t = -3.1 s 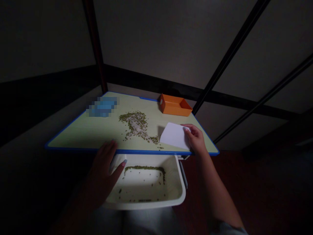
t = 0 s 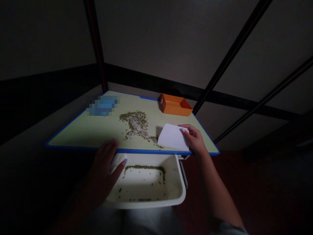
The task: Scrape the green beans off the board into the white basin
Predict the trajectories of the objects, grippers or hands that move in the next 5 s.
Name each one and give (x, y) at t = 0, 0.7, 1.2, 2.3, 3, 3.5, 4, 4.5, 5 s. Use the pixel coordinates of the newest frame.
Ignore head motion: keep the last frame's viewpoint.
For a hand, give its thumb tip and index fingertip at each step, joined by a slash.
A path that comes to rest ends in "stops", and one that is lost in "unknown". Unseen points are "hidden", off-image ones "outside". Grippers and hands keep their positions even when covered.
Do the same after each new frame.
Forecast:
white plastic scraper: (173, 136) (172, 137) (170, 137) (169, 138) (169, 138) (169, 139) (168, 139) (168, 140) (165, 139)
right hand: (181, 130)/(179, 128) (179, 131)/(178, 128) (178, 132)/(176, 128) (175, 132)/(173, 130) (175, 132)/(175, 130) (175, 133)/(173, 130) (174, 133)/(172, 131) (174, 133)/(171, 130) (171, 133)/(168, 130)

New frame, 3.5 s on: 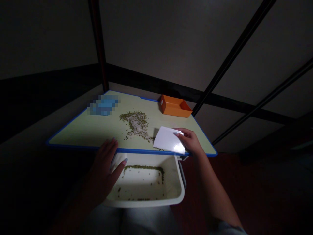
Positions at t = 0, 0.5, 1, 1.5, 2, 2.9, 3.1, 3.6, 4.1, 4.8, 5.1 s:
white plastic scraper: (169, 140) (168, 140) (168, 140) (165, 140) (163, 140) (174, 129) (176, 138) (165, 147) (164, 139) (186, 131) (181, 131)
right hand: (175, 134)/(173, 131) (174, 134)/(172, 132) (174, 134)/(171, 131) (171, 134)/(168, 131) (169, 134)/(167, 132) (185, 130)/(186, 135) (187, 142)/(186, 147) (175, 159)/(168, 153) (171, 148)/(165, 142) (194, 128)/(192, 125) (189, 126)/(186, 124)

